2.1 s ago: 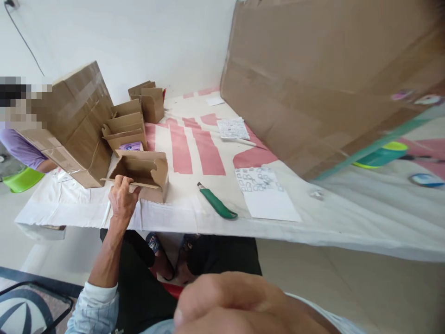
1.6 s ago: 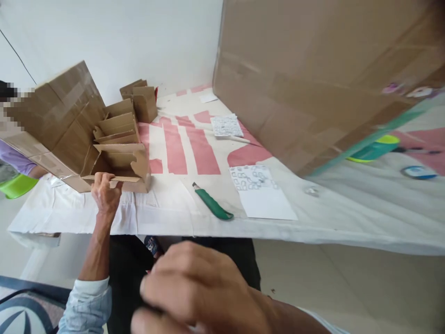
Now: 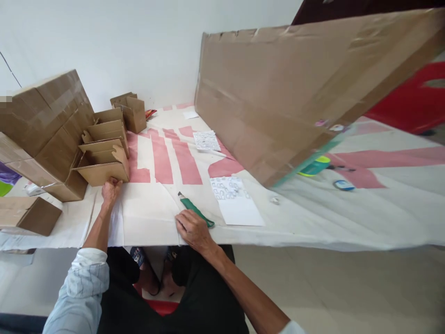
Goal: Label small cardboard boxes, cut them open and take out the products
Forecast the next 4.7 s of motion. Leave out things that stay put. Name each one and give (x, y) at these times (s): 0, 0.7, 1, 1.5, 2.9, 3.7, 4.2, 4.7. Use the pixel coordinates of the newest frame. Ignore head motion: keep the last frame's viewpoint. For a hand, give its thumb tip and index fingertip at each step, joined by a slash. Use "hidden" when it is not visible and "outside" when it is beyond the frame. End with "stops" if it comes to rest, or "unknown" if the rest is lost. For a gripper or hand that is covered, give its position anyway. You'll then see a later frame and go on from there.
small taped cardboard box: (28, 215) (28, 215) (28, 215) hidden (133, 251) (137, 250) (138, 253) (119, 236)
green utility knife: (195, 211) (195, 211) (186, 213) (187, 213) (195, 218) stops
left hand: (120, 182)/(119, 184) (110, 237)/(109, 233) (37, 229)/(24, 229) unknown
right hand: (179, 218)/(176, 224) (188, 212)/(188, 204) (191, 214)/(190, 207) (192, 215)/(190, 208) (177, 214)/(176, 204) (142, 247)/(139, 252) (140, 251)/(151, 246) (235, 221)/(238, 224)

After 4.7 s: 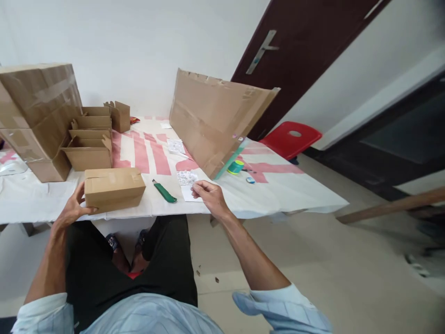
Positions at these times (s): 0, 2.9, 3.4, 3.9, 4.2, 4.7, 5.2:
small taped cardboard box: (113, 189) (104, 188) (106, 188) (108, 189) (111, 193) (117, 196) (119, 199)
left hand: (100, 206)/(93, 180) (98, 204)/(91, 191) unknown
right hand: (190, 185)/(193, 191) (185, 192)/(180, 187) (182, 186)/(181, 181) (188, 190)/(180, 182) (177, 190)/(173, 187) (162, 198)/(164, 195) (163, 199)/(164, 195)

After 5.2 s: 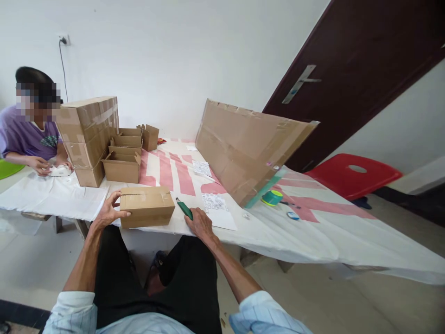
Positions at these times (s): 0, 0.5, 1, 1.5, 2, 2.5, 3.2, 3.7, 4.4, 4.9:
green utility knife: (185, 209) (185, 209) (185, 210) (185, 210) (189, 210) (184, 200) (183, 214) (170, 192) (151, 188) (149, 187)
right hand: (187, 217)/(188, 213) (189, 217)/(189, 213) (189, 217)/(189, 213) (191, 216)/(188, 212) (189, 210)/(188, 211) (191, 201)/(188, 208) (186, 219)/(183, 214) (173, 193)/(175, 196) (154, 189)/(157, 193) (152, 187)/(159, 189)

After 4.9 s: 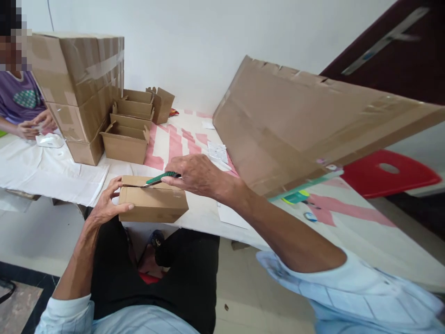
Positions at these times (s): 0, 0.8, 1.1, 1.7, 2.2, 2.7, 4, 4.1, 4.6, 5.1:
small taped cardboard box: (152, 200) (165, 200) (166, 200) (167, 198) (163, 201) (163, 205) (163, 205) (163, 204) (162, 202) (162, 192)
green utility knife: (160, 178) (203, 181) (221, 184) (211, 220) stops
light blue snack packet: hidden hidden hidden hidden (162, 201) (162, 201) (157, 199) (157, 199) (160, 197) (178, 165)
left hand: (134, 205)/(131, 187) (139, 202)/(134, 186) (139, 203)/(136, 183) (140, 201)/(133, 169) (136, 209)/(134, 170) (140, 214)/(135, 171) (130, 214)/(127, 175) (131, 217)/(128, 175) (138, 215)/(131, 175) (132, 191)/(127, 160)
right hand: (163, 177)/(171, 179) (197, 178)/(201, 180) (219, 181)/(217, 183) (201, 193)/(196, 187) (187, 208)/(182, 212) (177, 223)/(175, 216) (170, 202)/(168, 203) (170, 202)/(168, 203) (168, 193)/(170, 202) (198, 153)/(196, 165)

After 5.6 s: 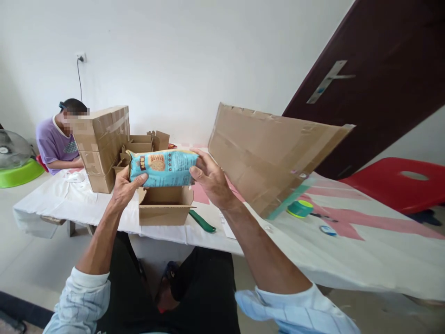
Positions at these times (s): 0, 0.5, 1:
light blue snack packet: (163, 168) (156, 173) (156, 182)
left hand: (147, 175)/(146, 169) (146, 171)/(141, 176) (146, 178)/(140, 185)
right hand: (188, 165)/(184, 151) (165, 169)/(169, 175) unknown

